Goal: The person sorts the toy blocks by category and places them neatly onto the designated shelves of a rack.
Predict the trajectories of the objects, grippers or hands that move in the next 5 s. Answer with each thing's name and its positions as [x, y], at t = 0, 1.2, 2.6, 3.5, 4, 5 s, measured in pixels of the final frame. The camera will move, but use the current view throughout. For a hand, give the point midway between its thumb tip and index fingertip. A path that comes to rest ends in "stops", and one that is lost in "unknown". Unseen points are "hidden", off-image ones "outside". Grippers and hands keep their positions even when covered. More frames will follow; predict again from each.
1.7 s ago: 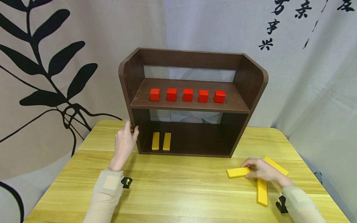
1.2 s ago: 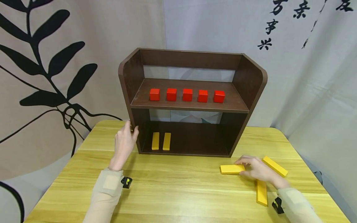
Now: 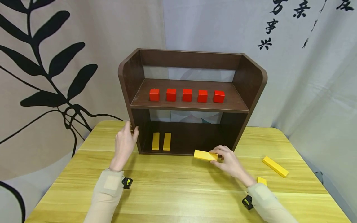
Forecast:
long yellow block: [206, 155] [187, 149] [182, 147] [180, 145] [179, 142] [179, 141]
right hand: [206, 157] [186, 150] [182, 157] [177, 158] [175, 156] [175, 155]

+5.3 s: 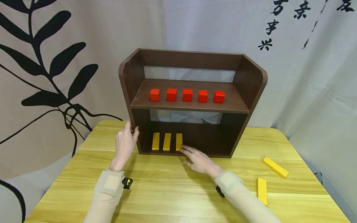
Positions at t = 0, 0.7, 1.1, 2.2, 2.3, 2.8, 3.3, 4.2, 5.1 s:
long yellow block: [262, 191] [262, 191] [262, 191] [251, 183] [251, 183] [251, 183] [243, 176] [224, 160] [204, 152]
right hand: [178, 155] [207, 154] [230, 165] [250, 178] [251, 178] [250, 183] [243, 177] [224, 163] [204, 155]

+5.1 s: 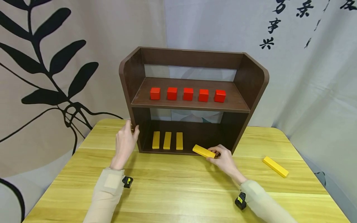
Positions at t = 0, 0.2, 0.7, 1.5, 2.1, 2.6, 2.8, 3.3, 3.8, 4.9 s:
long yellow block: [204, 152] [200, 151] [196, 149] [194, 150] [192, 146] [190, 145] stops
right hand: [204, 155] [200, 154] [196, 152] [196, 159] [191, 158] [190, 159] [189, 158] [188, 155] [187, 156] [243, 158]

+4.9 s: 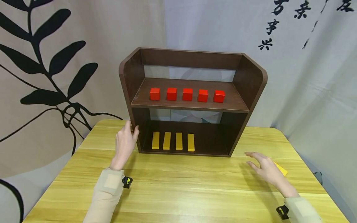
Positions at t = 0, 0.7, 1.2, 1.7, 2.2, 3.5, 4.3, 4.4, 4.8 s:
long yellow block: [281, 168] [274, 166] [272, 165] [269, 162] [263, 158] [233, 154] [215, 149] [214, 151] [211, 151]
right hand: [243, 157] [271, 168] [272, 168] [268, 165] [263, 161] [233, 155] [214, 153] [212, 153] [209, 154]

